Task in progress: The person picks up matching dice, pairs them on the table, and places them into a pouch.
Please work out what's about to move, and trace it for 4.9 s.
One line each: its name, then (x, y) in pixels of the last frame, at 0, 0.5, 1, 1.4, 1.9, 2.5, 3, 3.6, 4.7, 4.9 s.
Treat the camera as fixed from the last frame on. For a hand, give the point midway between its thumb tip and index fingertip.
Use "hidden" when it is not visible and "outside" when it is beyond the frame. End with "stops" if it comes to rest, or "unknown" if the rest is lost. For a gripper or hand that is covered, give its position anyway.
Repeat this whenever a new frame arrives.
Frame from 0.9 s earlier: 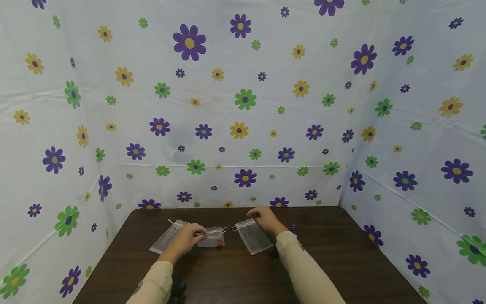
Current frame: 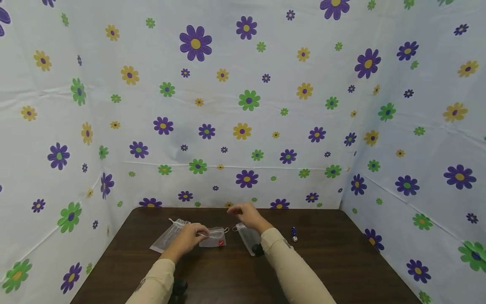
left hand: (206, 239) (206, 239) (207, 238) (207, 238) (206, 239) (203, 240) (202, 241) (201, 240) (199, 229) (199, 228)
right hand: (231, 216) (222, 216) (215, 217) (210, 219) (212, 219) (219, 233) (216, 238) (217, 238) (217, 227) (217, 226)

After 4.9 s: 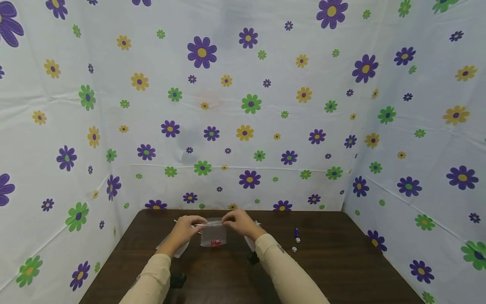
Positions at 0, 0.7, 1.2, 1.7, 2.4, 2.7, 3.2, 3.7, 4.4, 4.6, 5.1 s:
red die: (213, 243) (214, 251) (213, 253) (213, 254) (213, 253) (213, 254) (213, 254) (215, 253) stops
left hand: (203, 227) (205, 225) (203, 223) (199, 222) (199, 223) (198, 224) (196, 225) (195, 225) (196, 224) (196, 223) (191, 223)
right hand: (220, 225) (221, 223) (223, 223) (224, 224) (227, 223) (228, 223) (230, 223) stops

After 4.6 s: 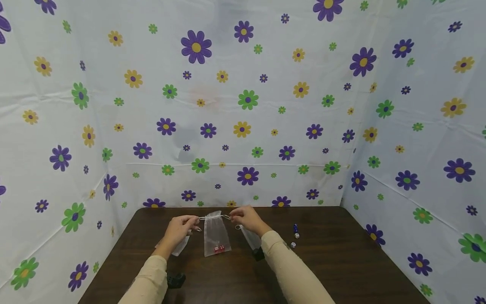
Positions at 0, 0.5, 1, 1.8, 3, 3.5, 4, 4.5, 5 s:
sheer white drawstring pouch: (180, 244) (180, 244) (180, 244) (180, 244) (176, 233) (181, 220) (180, 231) (179, 233) (177, 237)
left hand: (195, 221) (189, 221) (181, 221) (165, 230) (170, 232) (171, 225) (168, 240) (167, 248) (167, 251)
right hand: (231, 219) (232, 219) (223, 222) (190, 238) (187, 233) (187, 225) (187, 238) (190, 245) (189, 247)

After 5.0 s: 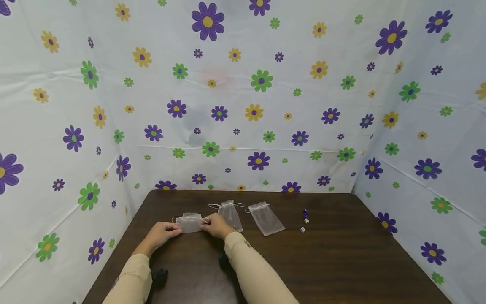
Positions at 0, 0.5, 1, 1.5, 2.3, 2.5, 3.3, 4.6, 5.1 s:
left hand: (180, 234) (180, 234) (179, 234) (176, 223) (185, 225) stops
right hand: (200, 230) (200, 231) (200, 232) (200, 230) (199, 230) (199, 230) (199, 229) (261, 204) (293, 206)

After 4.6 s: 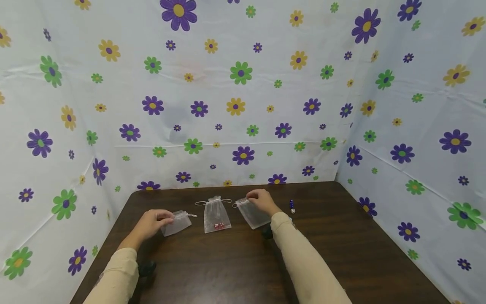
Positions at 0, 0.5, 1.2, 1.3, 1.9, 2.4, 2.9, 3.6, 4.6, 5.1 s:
blue die: (292, 205) hidden hidden hidden hidden hidden (268, 207) stops
right hand: (247, 199) (279, 199) (289, 202) (289, 202) (288, 205) (273, 202) (267, 209) (274, 200) (291, 200) (290, 202)

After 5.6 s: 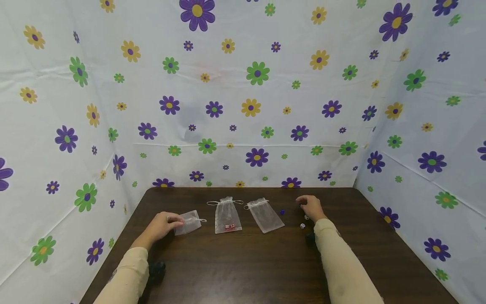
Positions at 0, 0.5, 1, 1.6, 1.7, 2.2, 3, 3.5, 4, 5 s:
blue die: (282, 212) (282, 212) (282, 212) (282, 212) (282, 212) (280, 211) (279, 209) (278, 205) (270, 198) (242, 191)
blue die: (300, 203) (287, 207) (282, 209) (283, 209) (283, 209) (279, 207) (278, 206) (277, 202) (269, 195) (241, 188)
right hand: (300, 206) (288, 210) (283, 213) (283, 213) (282, 213) (278, 213) (278, 214) (277, 208) (269, 200) (240, 193)

